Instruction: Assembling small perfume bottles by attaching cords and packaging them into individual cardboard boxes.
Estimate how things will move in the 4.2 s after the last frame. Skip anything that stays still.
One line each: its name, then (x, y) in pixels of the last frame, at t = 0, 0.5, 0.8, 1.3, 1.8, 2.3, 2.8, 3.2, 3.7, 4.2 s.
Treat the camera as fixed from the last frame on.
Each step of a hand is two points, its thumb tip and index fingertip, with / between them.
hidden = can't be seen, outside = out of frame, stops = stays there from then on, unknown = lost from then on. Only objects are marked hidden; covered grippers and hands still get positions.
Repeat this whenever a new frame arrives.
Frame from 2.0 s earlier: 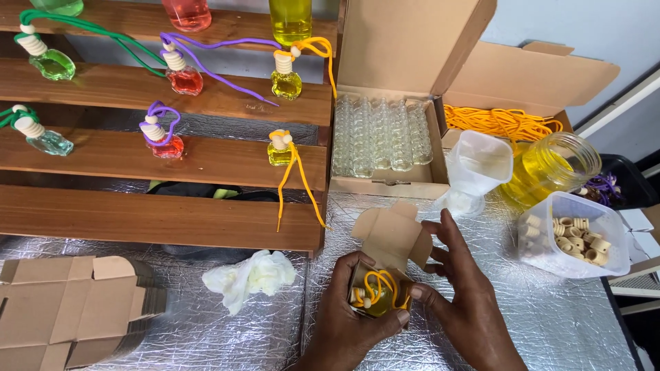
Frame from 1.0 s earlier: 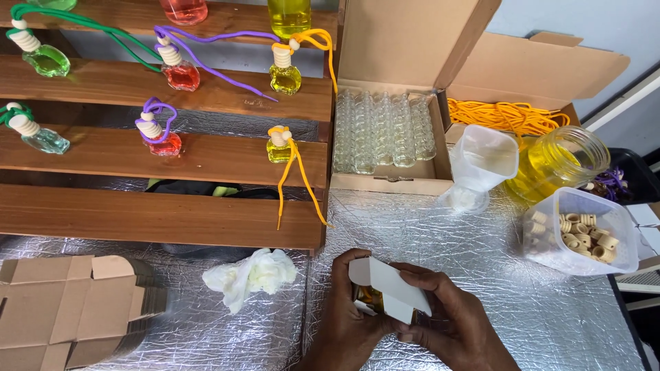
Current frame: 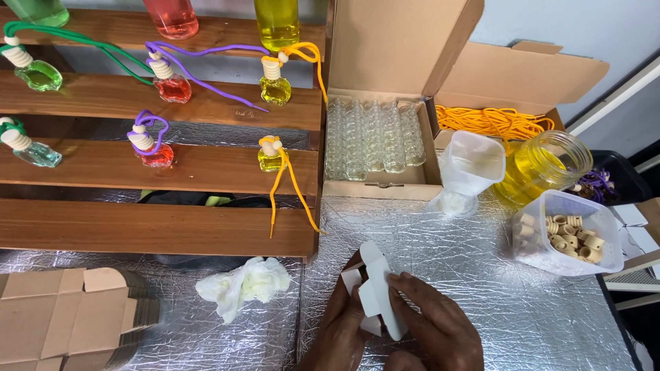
small white cardboard box with a corded perfume bottle inside: (375, 294) (379, 309) (381, 308) (389, 313) (393, 316) (386, 311) (392, 312) (393, 311) (400, 308) (406, 305)
left hand: (364, 285)/(369, 250) (366, 288)/(391, 260) (369, 286)/(390, 263) (378, 288)/(398, 263) (379, 289)/(399, 275) (378, 287)/(393, 263) (375, 289)/(393, 271) stops
right hand: (404, 343)/(386, 292) (399, 310)/(388, 257) (407, 313)/(385, 268) (412, 321)/(409, 251) (411, 321)/(400, 268) (421, 327)/(409, 264) outside/(407, 277) (394, 359)/(410, 272) (405, 351)/(420, 267) (422, 337)/(432, 258)

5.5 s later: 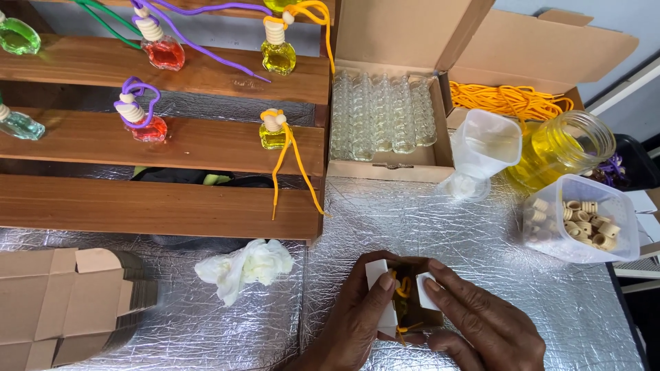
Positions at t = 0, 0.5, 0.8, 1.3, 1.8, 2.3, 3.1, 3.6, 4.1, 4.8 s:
small white cardboard box with a corded perfume bottle inside: (402, 297) (411, 301) (417, 300) (420, 304) (405, 302) (409, 297) (402, 305) (412, 301) stops
left hand: (392, 274)/(402, 263) (399, 283)/(406, 270) (399, 281)/(408, 270) (401, 282)/(409, 268) (409, 293)/(417, 266) (402, 282)/(404, 258) (409, 329)/(392, 267) (399, 318)/(410, 283) stops
right hand: (426, 342)/(430, 283) (444, 299)/(424, 258) (459, 297)/(442, 264) (467, 300)/(445, 266) (425, 306)/(412, 256) (448, 341)/(444, 289) (416, 344)/(414, 290) (415, 334)/(423, 287) (448, 323)/(453, 309) (426, 323)/(424, 315)

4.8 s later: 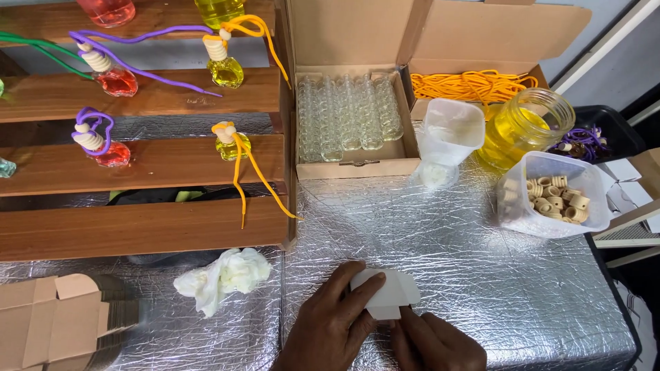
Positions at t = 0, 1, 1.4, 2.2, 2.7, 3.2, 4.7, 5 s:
small white cardboard box with a corded perfume bottle inside: (386, 294) (385, 295) (385, 296) (382, 291) (384, 291) (386, 289) (383, 301) (388, 276)
left hand: (374, 311)/(379, 277) (371, 307)/(376, 266) (382, 302)/(366, 265) (383, 301)/(364, 259) (386, 301)/(364, 253) (384, 301)/(363, 253) (356, 318)/(389, 272) (381, 304)/(388, 252)
right hand: (399, 316)/(395, 308) (415, 304)/(411, 286) (413, 291)/(412, 277) (410, 280)/(404, 260) (412, 276)/(396, 254) (417, 276)/(402, 259) (403, 326)/(422, 277) (403, 305)/(403, 262)

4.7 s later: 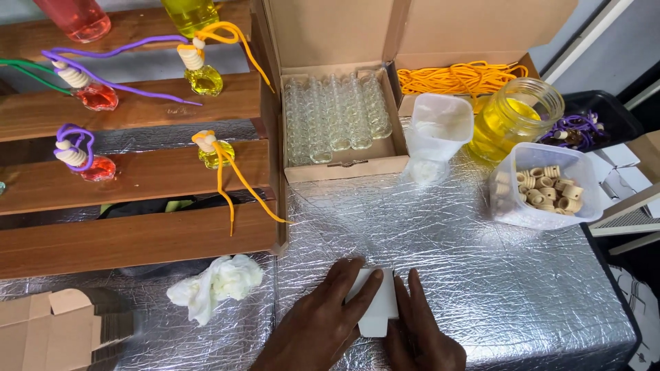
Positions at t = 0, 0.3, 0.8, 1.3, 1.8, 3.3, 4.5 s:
small white cardboard box with a corded perfume bottle inside: (375, 302) (377, 277) (374, 230) (351, 225) (341, 221) (352, 226) (392, 250)
left hand: (350, 320)/(379, 272) (372, 305)/(377, 253) (345, 243)/(362, 211) (322, 211)/(349, 193) (326, 208)/(342, 189) (330, 228)/(354, 201) (378, 259)/(379, 218)
right hand: (396, 325)/(412, 276) (393, 305)/(390, 263) (390, 247)/(389, 207) (356, 256)/(369, 218) (348, 258)/(351, 219) (360, 252)/(360, 211) (403, 271)/(425, 228)

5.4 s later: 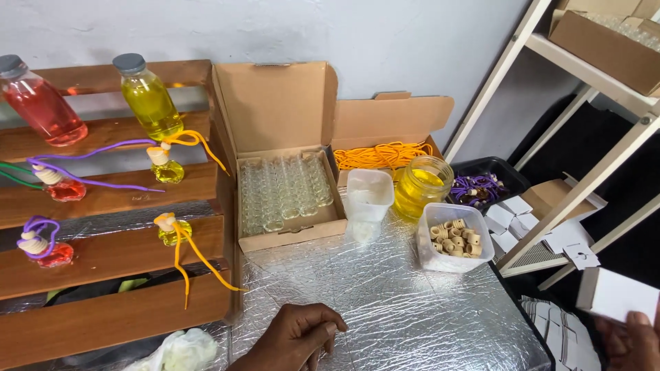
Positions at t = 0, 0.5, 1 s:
right hand: (627, 312)/(637, 300) (528, 239)/(534, 239) (519, 234)/(524, 235)

